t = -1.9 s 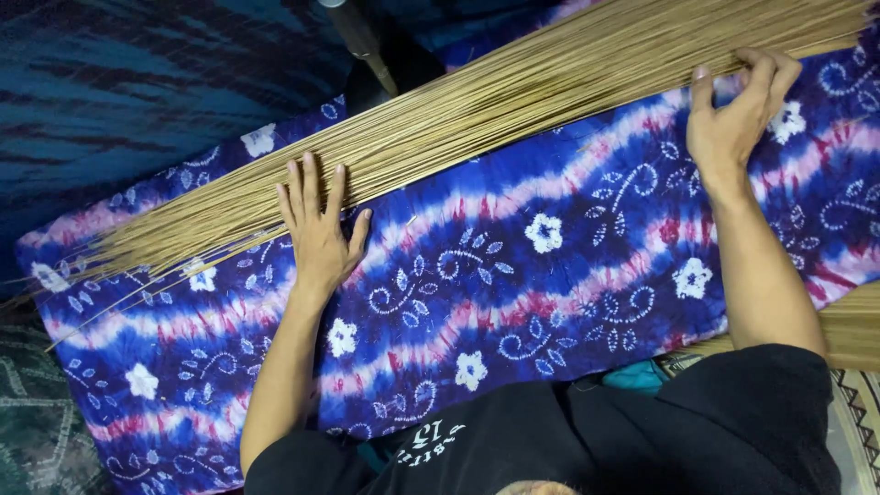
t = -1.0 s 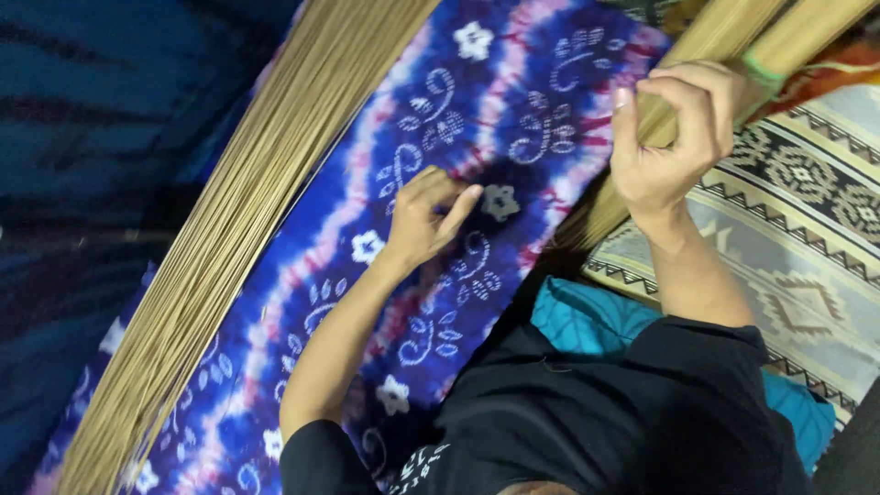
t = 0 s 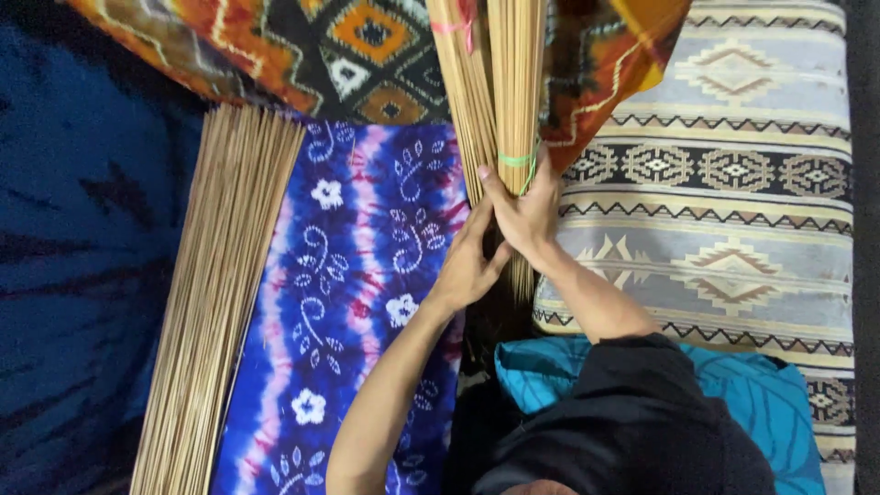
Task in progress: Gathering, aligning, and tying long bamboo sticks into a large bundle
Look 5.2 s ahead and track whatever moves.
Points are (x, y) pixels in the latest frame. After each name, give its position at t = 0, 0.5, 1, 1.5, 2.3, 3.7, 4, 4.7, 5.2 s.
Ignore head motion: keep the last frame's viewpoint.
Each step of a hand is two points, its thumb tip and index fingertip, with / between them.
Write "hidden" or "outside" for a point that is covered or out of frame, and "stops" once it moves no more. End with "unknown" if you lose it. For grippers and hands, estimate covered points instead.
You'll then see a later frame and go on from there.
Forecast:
bundle of long bamboo sticks: (517, 138) (510, 138) (442, 176) (271, 393) outside (238, 479) (247, 472) (249, 467) (261, 462)
green tie string: (517, 161) (512, 177) (469, 216) (358, 348) outside (233, 457) (241, 451) (233, 451) (231, 457)
left hand: (508, 246)/(497, 188) (496, 257)/(493, 195) (451, 243)/(407, 189) (271, 392)/(220, 394) outside (267, 468)/(234, 492) (273, 472)/(238, 483) (273, 461)/(230, 485) (272, 460)/(230, 485)
right hand: (483, 169)/(510, 141) (479, 184)/(506, 159) (438, 225)/(460, 186) (363, 352)/(357, 327) outside/(245, 489) (239, 469)/(229, 438) (240, 434)/(239, 433) (231, 471)/(223, 435) (220, 460)/(231, 448)

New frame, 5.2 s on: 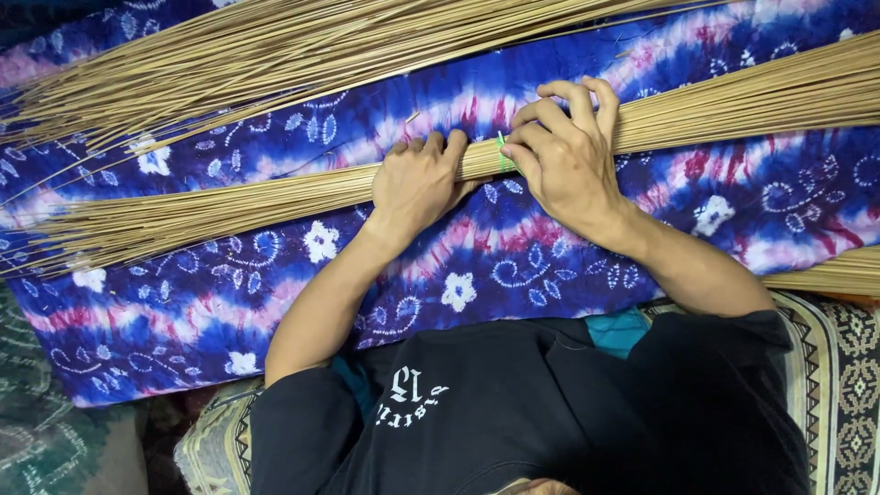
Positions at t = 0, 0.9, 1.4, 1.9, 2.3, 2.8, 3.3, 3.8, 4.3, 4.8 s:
left hand: (474, 171)/(445, 141) (482, 171)/(447, 142) (468, 168)/(454, 142) (469, 166)/(451, 142) (467, 166)/(452, 138) (472, 167)/(444, 128) (474, 165)/(436, 126) (466, 174)/(439, 139) (465, 184)/(442, 153) (468, 185)/(443, 155)
right hand: (501, 142)/(512, 147) (662, 21)/(654, 0) (538, 157)/(547, 154) (505, 154)/(513, 156) (502, 171)/(510, 174) (510, 195)/(504, 186) (488, 334)/(523, 301) (495, 189)/(525, 171) (494, 179)/(492, 209) (497, 171)/(511, 157)

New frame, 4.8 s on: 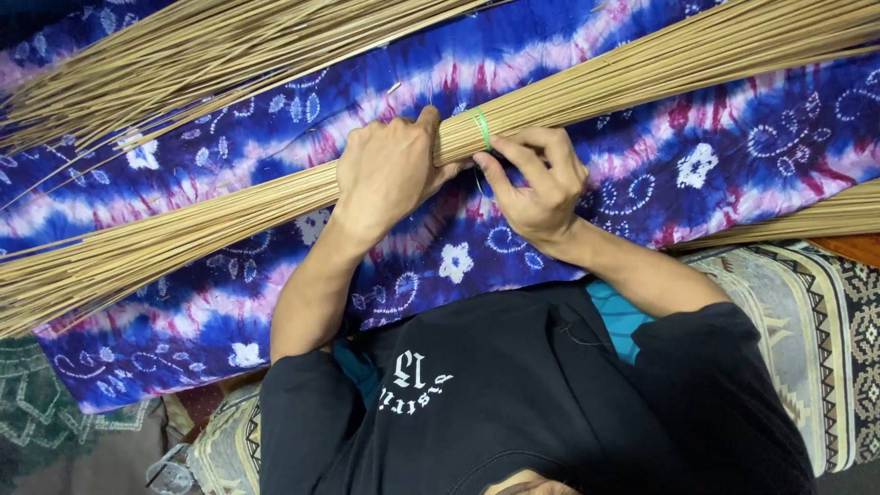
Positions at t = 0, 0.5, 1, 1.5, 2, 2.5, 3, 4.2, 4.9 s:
bundle of long bamboo sticks: (458, 135) (455, 137) (450, 144) (462, 137) (449, 133) (462, 131) (525, 155) (478, 175) (470, 97)
green tie string: (484, 133) (478, 135) (475, 159) (772, 154) (711, 227) hidden hidden hidden hidden
left hand: (451, 169)/(422, 139) (451, 167)/(426, 138) (454, 174)/(428, 145) (464, 168)/(422, 141) (460, 165)/(415, 151) (440, 166)/(419, 144) (474, 169)/(452, 168) (607, 193)/(591, 140) (596, 126)/(541, 63)
right hand: (478, 151)/(490, 135) (480, 157)/(485, 151) (503, 247)/(498, 253) (805, 232)/(820, 238) (728, 269)/(736, 276) (777, 169)/(815, 160) (692, 48)/(698, 49) (562, 144)/(616, 84) (602, 40)/(645, 45)

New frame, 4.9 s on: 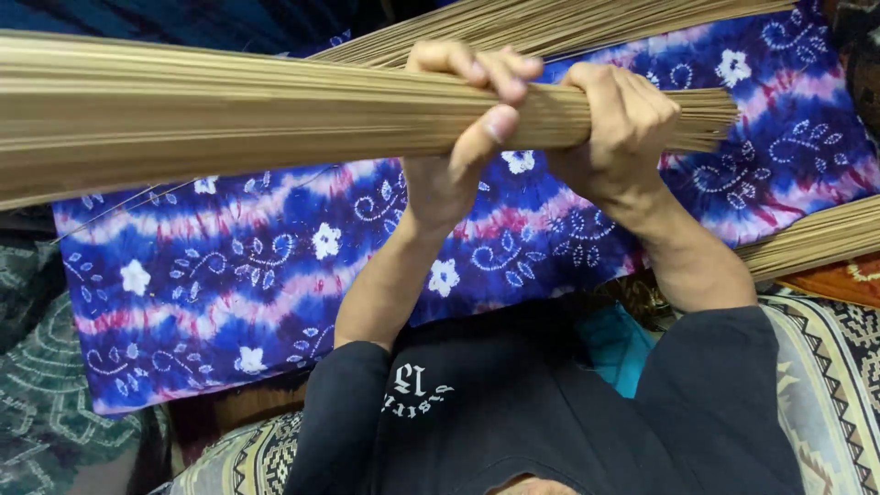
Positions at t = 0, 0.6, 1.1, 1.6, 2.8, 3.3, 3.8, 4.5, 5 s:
bundle of long bamboo sticks: (440, 114) (593, 61) (510, 38) (469, 74) (472, 113) (474, 114) (481, 107) (450, 112) (449, 108)
left hand: (518, 121)/(475, 76) (574, 180)/(546, 58) (511, 199)/(501, 158) (482, 202)/(475, 163) (488, 216)/(483, 144) (492, 210)/(484, 136) (487, 203)/(470, 122) (482, 216)/(458, 140) (471, 201)/(459, 183)
right hand: (537, 86)/(568, 90) (531, 58)/outside (439, 103)/(450, 73) (411, 149)/(420, 112) (451, 231)/(407, 120) (439, 202)/(415, 86) (421, 168)/(425, 110) (472, 207)/(469, 146) (445, 185)/(448, 105)

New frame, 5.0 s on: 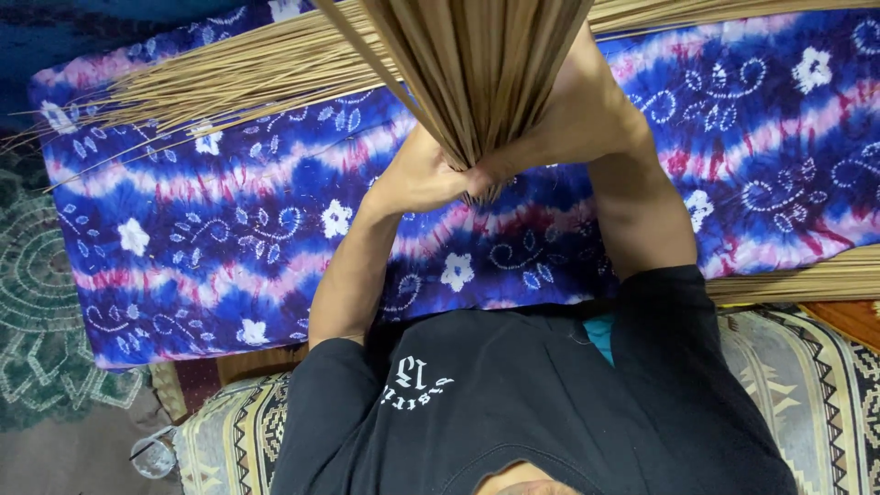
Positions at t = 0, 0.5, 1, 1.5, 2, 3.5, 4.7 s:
bundle of long bamboo sticks: (488, 76) (523, 54) (517, 55) (528, 55) (521, 66) (474, 65) (478, 87)
left hand: (498, 180)/(487, 159) (514, 175)/(508, 106) (518, 199)/(515, 110) (525, 166)/(499, 56) (504, 189)/(508, 99) (449, 183)/(372, 8) (365, 86)/(363, 63)
right hand: (476, 161)/(491, 72) (459, 142)/(477, 77) (450, 197)/(441, 53) (453, 157)/(455, 96) (451, 200)/(441, 58) (442, 116)/(457, 54) (604, 29)/(603, 51)

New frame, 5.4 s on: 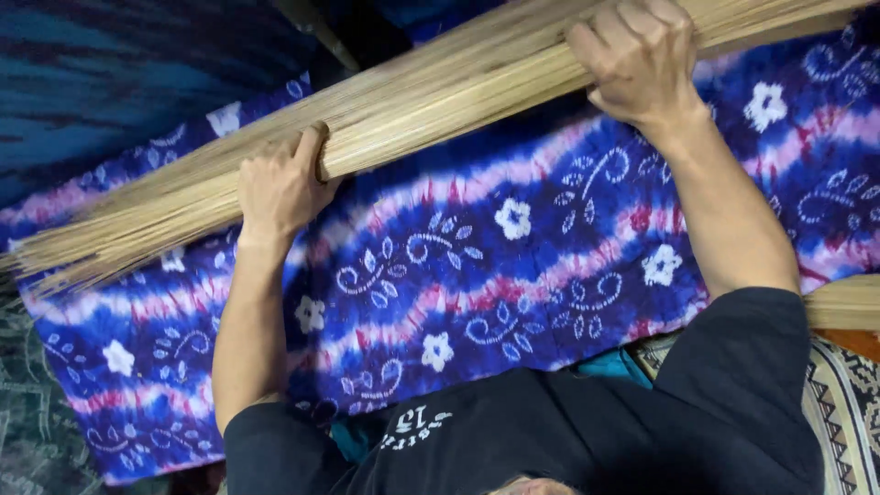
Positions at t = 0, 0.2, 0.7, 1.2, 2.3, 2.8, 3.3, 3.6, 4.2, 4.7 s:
bundle of long bamboo sticks: (447, 110) (454, 71) (473, 44) (472, 43) (463, 49) (449, 65) (427, 74) stops
left hand: (336, 163)/(319, 124) (348, 128)/(333, 74) (372, 99)/(363, 40) (420, 140)/(365, 39) (424, 109)/(372, 32) (429, 112)/(382, 36) (386, 145)/(345, 65) (388, 135)/(338, 64) (393, 130)/(337, 60) (397, 142)/(337, 54)
right hand: (597, 27)/(599, 49) outside/(617, 9) outside outside (490, 103)/outside (460, 119)/(462, 26) (453, 114)/(453, 27) (449, 115)/(452, 23) (447, 118)/(460, 22) (448, 117)/(450, 17)

